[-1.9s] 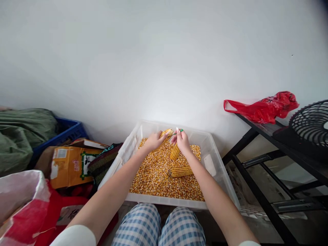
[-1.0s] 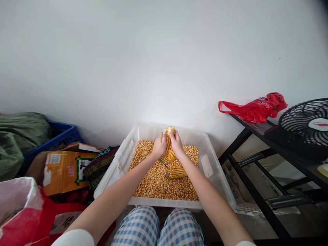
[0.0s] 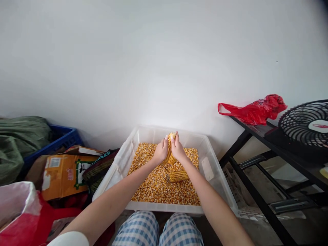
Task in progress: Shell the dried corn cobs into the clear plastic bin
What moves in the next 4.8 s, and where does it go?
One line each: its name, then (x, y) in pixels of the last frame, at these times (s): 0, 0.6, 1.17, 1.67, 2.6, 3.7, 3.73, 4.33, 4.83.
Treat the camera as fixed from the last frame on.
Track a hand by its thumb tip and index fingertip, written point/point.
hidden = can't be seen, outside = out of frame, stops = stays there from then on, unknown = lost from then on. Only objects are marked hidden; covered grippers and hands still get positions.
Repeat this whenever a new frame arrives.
left hand: (167, 139)/(171, 142) (166, 137)/(170, 138) (166, 138)/(170, 140) (165, 138)/(170, 142) (168, 140)/(170, 142) (170, 161)/(167, 152) (170, 161)/(167, 151) (170, 159)/(167, 150) (169, 157)/(167, 148)
right hand: (171, 138)/(176, 132) (169, 139)/(173, 131) (168, 141)/(172, 132) (168, 141)/(173, 131) (170, 141)/(172, 139) (173, 141)/(177, 142) (173, 141)/(177, 142) (175, 140)/(179, 137) (175, 139)/(184, 135)

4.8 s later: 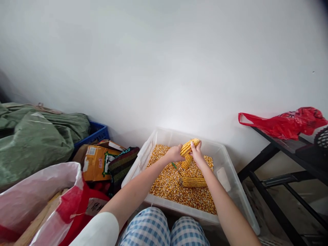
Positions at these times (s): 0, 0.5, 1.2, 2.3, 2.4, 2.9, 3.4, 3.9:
dried yellow corn cob: (188, 148) (188, 149) (189, 149) (188, 149) (188, 149) (181, 140) (181, 146) (180, 148)
left hand: (185, 159)/(183, 151) (186, 161)/(183, 152) (186, 160)/(183, 151) (185, 160)/(182, 151) (185, 160)/(182, 151) (180, 135)/(173, 128) (182, 137)/(181, 135) (180, 140)/(180, 139)
right hand: (191, 143)/(200, 140) (190, 144)/(199, 139) (195, 142)/(198, 140) (188, 145)/(198, 139) (188, 145)/(198, 139) (191, 142)/(185, 144) (175, 155)/(177, 149) (173, 160)/(175, 153)

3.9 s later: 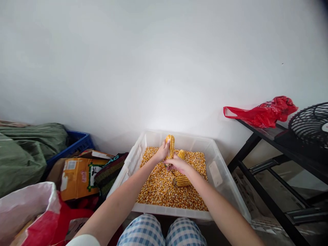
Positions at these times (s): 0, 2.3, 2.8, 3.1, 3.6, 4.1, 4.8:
dried yellow corn cob: (170, 149) (163, 152) (162, 151) (162, 154) (165, 151) (165, 153) (166, 148)
left hand: (169, 140)/(170, 139) (153, 138)/(160, 140) unknown

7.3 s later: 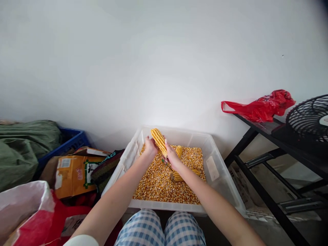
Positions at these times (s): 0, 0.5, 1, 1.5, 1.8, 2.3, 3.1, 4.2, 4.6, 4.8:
dried yellow corn cob: (160, 142) (157, 142) (162, 146) (175, 147) (170, 145) (169, 148) (169, 146) (177, 146) (175, 147) (174, 148)
left hand: (150, 136)/(160, 134) (152, 136)/(158, 134) (159, 134)/(162, 138) (166, 135)/(170, 143) (166, 138)/(168, 146) (161, 139)/(166, 146) unknown
right hand: (166, 142)/(162, 150) (163, 144)/(160, 150) (169, 139)/(172, 137) (182, 134)/(185, 134) (175, 131)/(175, 132) (178, 134)/(176, 134) (179, 131)/(176, 133) (188, 136)/(185, 137) (186, 138)/(183, 140) (186, 139)/(182, 141)

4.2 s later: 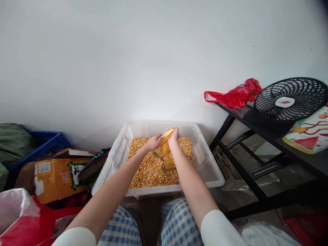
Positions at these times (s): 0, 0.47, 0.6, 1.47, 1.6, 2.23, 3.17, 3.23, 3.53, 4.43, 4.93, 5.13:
dried yellow corn cob: (165, 137) (164, 139) (163, 140) (167, 138) (166, 138) (169, 138) stops
left hand: (164, 136)/(165, 137) (161, 135)/(160, 138) (162, 135)/(162, 139) (165, 138)/(165, 138) (163, 135)/(165, 137) (167, 135)/(169, 135) (170, 138)/(168, 144) (170, 139)/(168, 144) (171, 139)/(170, 142) (169, 139)/(167, 143) (169, 139)/(167, 144) (167, 135)/(167, 143)
right hand: (175, 127)/(173, 128) (174, 129)/(171, 132) (173, 130)/(170, 133) (177, 129)/(174, 132) (176, 128)/(173, 131) (179, 125)/(178, 129) stops

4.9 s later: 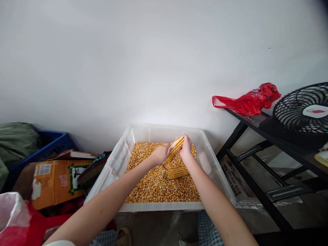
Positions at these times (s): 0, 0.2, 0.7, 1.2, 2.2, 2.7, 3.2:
dried yellow corn cob: (174, 147) (175, 147) (174, 146) (174, 146) (157, 145) (158, 150) (157, 148)
left hand: (173, 147)/(171, 151) (171, 142)/(170, 150) (173, 145)/(170, 150) (172, 146)/(169, 150) (148, 130)/(155, 134) (154, 131)/(159, 135) (152, 130)/(158, 135)
right hand: (185, 133)/(184, 136) (185, 134)/(184, 137) (184, 133)/(183, 135) (183, 133)/(183, 135) (160, 140)/(157, 142) (159, 141)/(157, 137) (156, 142)/(154, 142)

